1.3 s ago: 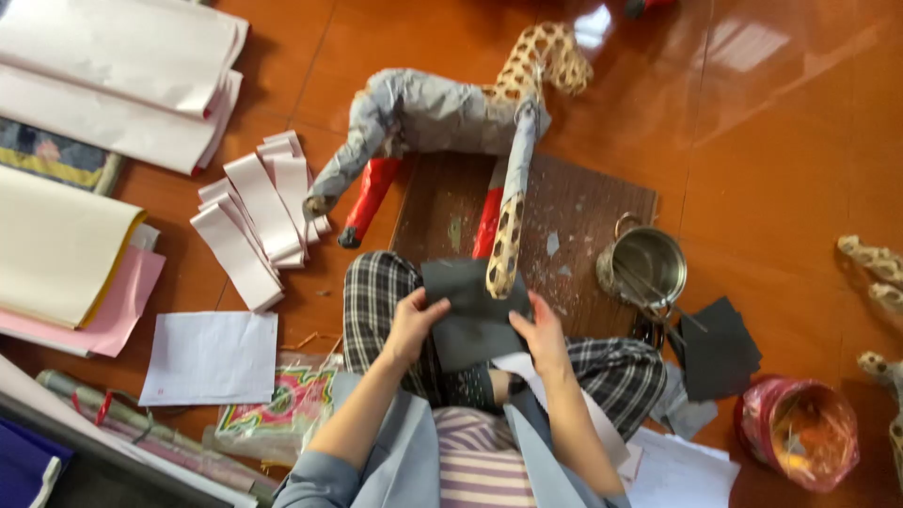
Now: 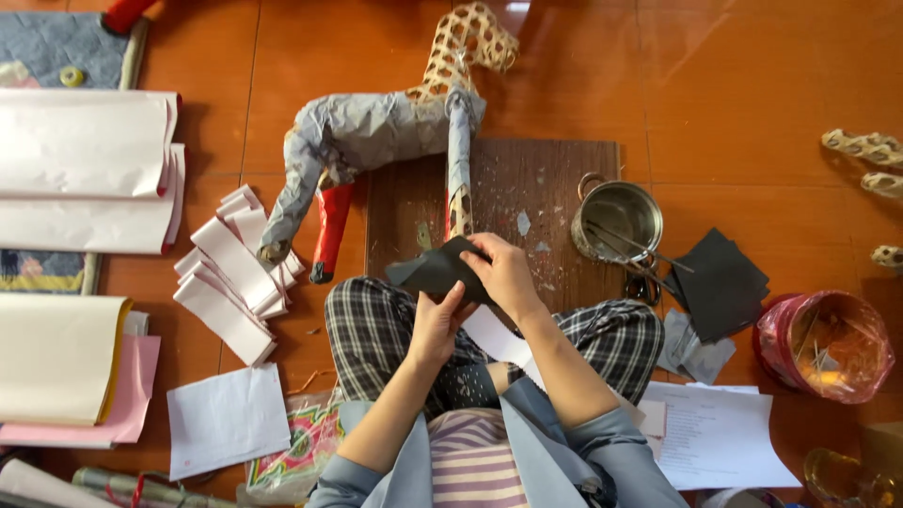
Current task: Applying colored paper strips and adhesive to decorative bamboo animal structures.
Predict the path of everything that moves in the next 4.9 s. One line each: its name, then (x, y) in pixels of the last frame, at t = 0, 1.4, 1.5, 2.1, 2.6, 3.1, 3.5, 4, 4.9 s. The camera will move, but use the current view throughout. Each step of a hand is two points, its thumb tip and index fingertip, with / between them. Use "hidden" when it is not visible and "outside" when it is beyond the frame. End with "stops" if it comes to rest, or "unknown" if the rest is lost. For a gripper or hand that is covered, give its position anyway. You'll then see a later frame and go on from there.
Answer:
black paper sheet: (449, 272) (463, 281) (463, 281) (464, 284) (457, 291) (462, 289) (464, 279) (454, 284) (441, 283)
black paper sheet: (401, 272) (404, 272) (402, 273) (404, 276) hidden hidden hidden (477, 371) (458, 355)
left hand: (459, 285)/(450, 269) (453, 285)/(455, 277) (452, 287)/(455, 278) (456, 293)/(456, 280) (460, 322)/(460, 307) (436, 302)/(402, 259) (467, 321)/(467, 312) (483, 351)/(485, 333) (445, 288)/(452, 279)

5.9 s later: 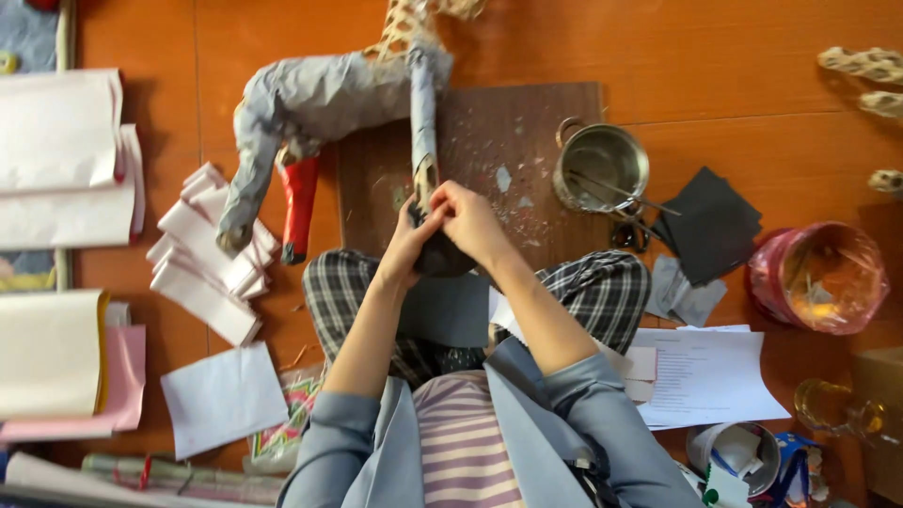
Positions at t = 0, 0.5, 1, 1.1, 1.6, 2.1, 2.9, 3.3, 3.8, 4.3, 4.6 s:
black paper sheet: (442, 250) (449, 251) (438, 254) (437, 254) (436, 256) (429, 261) (423, 261) stops
red paper strip with white back: (508, 313) (508, 313) (508, 313) (508, 313) (508, 313) (508, 313) (512, 305) (524, 251) (587, 201) (598, 212) (586, 189)
left hand: (435, 211)/(421, 191) (450, 223)/(435, 199) (447, 215)/(440, 204) (445, 214)/(440, 204) (450, 222)/(440, 205) (449, 220)/(437, 210) (437, 225)/(429, 211) stops
right hand: (435, 213)/(433, 205) (501, 227)/(487, 220) (448, 234)/(455, 229) (451, 234)/(455, 225) (447, 225)/(451, 217) (439, 225)/(437, 228) (495, 270)/(503, 278) (538, 228)/(531, 223) (586, 178)/(589, 176) (539, 173)/(569, 137) (551, 172)/(564, 145)

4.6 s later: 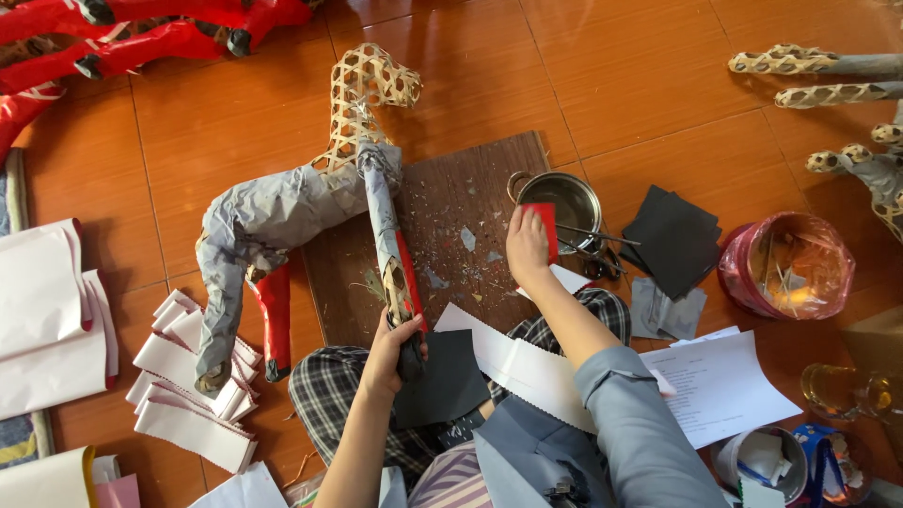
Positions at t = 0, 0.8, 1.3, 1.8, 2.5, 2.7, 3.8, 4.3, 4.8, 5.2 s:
red paper strip with white back: (553, 257) (527, 264) (490, 276) (428, 358) (426, 336) (426, 322) (417, 332) (447, 327) (457, 325) (457, 316)
left hand: (419, 317)/(408, 304) (419, 317)/(407, 300) (412, 307)/(408, 303) (406, 304)/(415, 304) (393, 340)/(392, 331) (392, 340)/(392, 331) (391, 333)/(397, 326) (382, 329)/(396, 329) (398, 332)/(393, 320) (431, 329)/(409, 319)
right hand: (517, 232)/(523, 205) (522, 221)/(517, 213) (507, 260)/(491, 234) (418, 353)/(400, 331) (455, 260)/(444, 251) (464, 268)/(437, 247) (469, 357)/(465, 380) (453, 329)/(445, 320) (448, 326)/(446, 318) (460, 339)/(453, 349)

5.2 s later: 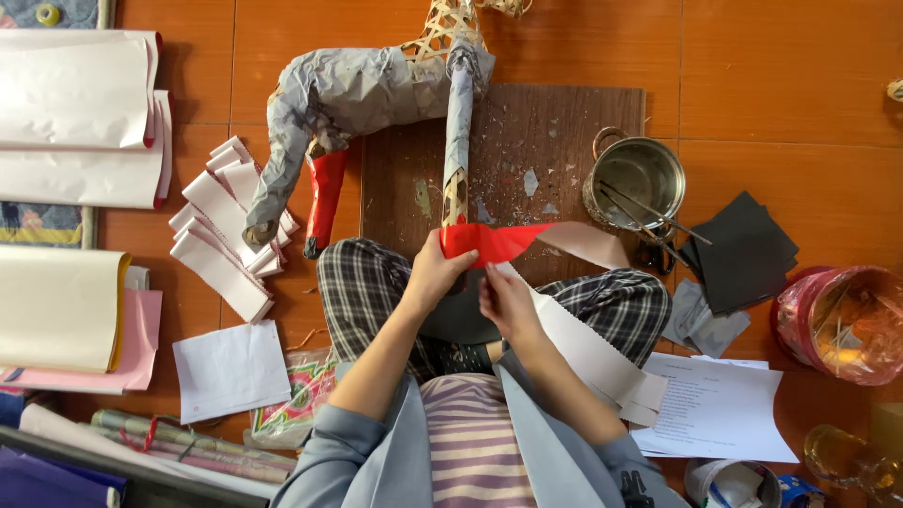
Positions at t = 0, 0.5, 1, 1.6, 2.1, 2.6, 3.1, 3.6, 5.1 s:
bamboo horse frame partly covered in paper: (401, 87) (401, 88) (402, 91) (405, 90) (384, 84) (386, 86) (381, 89) (387, 91) (384, 101)
red paper strip with white back: (511, 243) (513, 236) (445, 223) (444, 224) (396, 111) (464, 195) (496, 220) (456, 212) (459, 201)
left hand: (473, 253)/(453, 238) (481, 262)/(470, 235) (423, 239)/(378, 210) (433, 256)/(452, 249) (454, 162)/(452, 157) (463, 230)/(424, 199) (455, 240)/(420, 207) (465, 230)/(449, 202) (462, 217)/(437, 193)
right hand: (494, 275)/(484, 282) (446, 230)/(446, 241) (448, 229)/(449, 221) (452, 224)/(447, 217) (430, 254)/(456, 217) (468, 220)/(463, 219) (555, 231)/(538, 245) (439, 197)/(430, 211) (484, 199)/(480, 196)

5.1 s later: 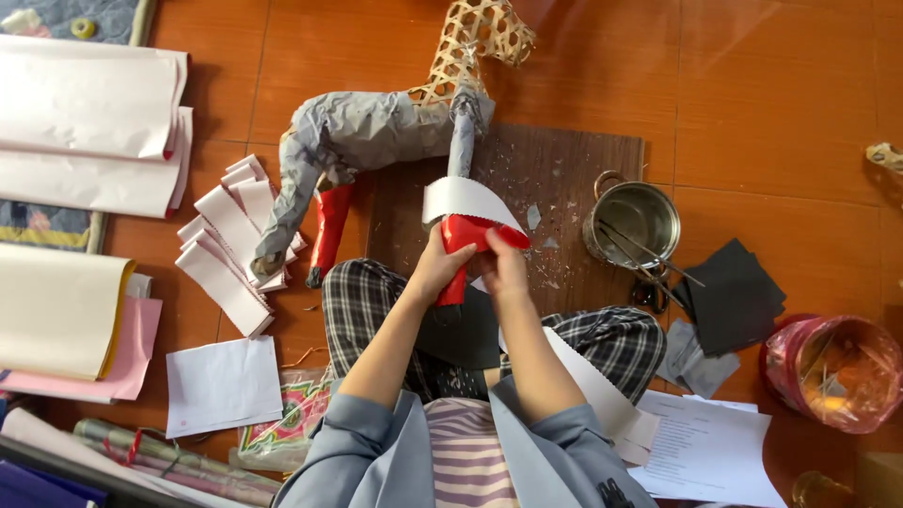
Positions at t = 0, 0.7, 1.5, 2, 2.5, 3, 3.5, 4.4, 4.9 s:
bamboo horse frame partly covered in paper: (405, 130) (401, 135) (398, 134) (403, 136) (406, 132) (400, 135) (399, 139) (395, 146) (382, 146)
red paper strip with white back: (470, 229) (469, 248) (490, 188) (466, 230) (458, 238) (458, 242) (463, 223) (453, 254) (443, 260)
thin glue stick: (642, 265) (642, 265) (642, 265) (642, 265) (642, 265) (642, 265) (642, 265) (642, 265) (628, 241)
left hand: (473, 243)/(450, 219) (470, 260)/(447, 228) (503, 193)/(506, 134) (473, 229)/(445, 200) (479, 240)/(443, 189) (489, 172)/(483, 108) (474, 199)/(453, 179) (453, 170)/(417, 146) (446, 176)/(440, 174)
right hand: (493, 228)/(490, 225) (444, 220)/(444, 229) (467, 222)/(466, 221) (486, 228)/(479, 247) (453, 188)/(445, 196) (468, 191)/(463, 199) (487, 198)/(477, 216) (450, 164)/(442, 167) (613, 259)/(613, 259)

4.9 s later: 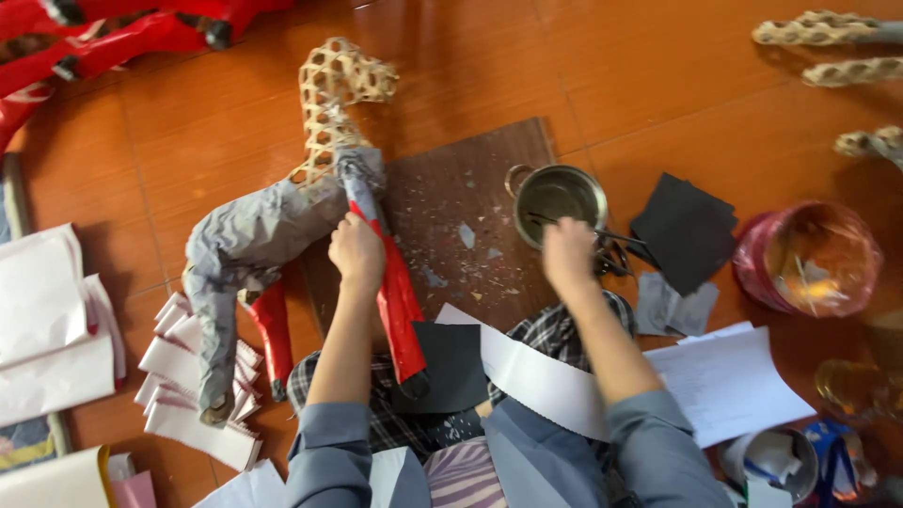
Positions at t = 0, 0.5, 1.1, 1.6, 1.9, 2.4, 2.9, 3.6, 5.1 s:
bamboo horse frame partly covered in paper: (296, 214) (301, 219) (302, 211) (303, 215) (305, 216) (300, 210) (291, 201) (314, 180) (314, 180)
red paper strip with white back: (394, 303) (395, 314) (397, 296) (400, 297) (403, 296) (401, 308) (393, 313) (386, 283) (386, 283)
thin glue stick: (550, 222) (566, 217) (480, 235) (378, 256) (373, 257) (555, 228) (546, 225) stops
left hand: (362, 224)/(356, 224) (359, 224)/(354, 221) (344, 212)/(352, 204) (321, 225)/(348, 207) (318, 228)/(351, 207) (394, 235)/(359, 199) (384, 227)/(364, 191) (220, 366)/(188, 354) (306, 366)/(322, 361)
right hand: (548, 238)/(549, 238) (576, 248)/(579, 244) (517, 276)/(507, 257) (425, 282)/(402, 266) (415, 294)/(399, 270) (579, 260)/(570, 244) (430, 204)/(425, 197) (431, 150)/(434, 152) (643, 247)/(650, 256)

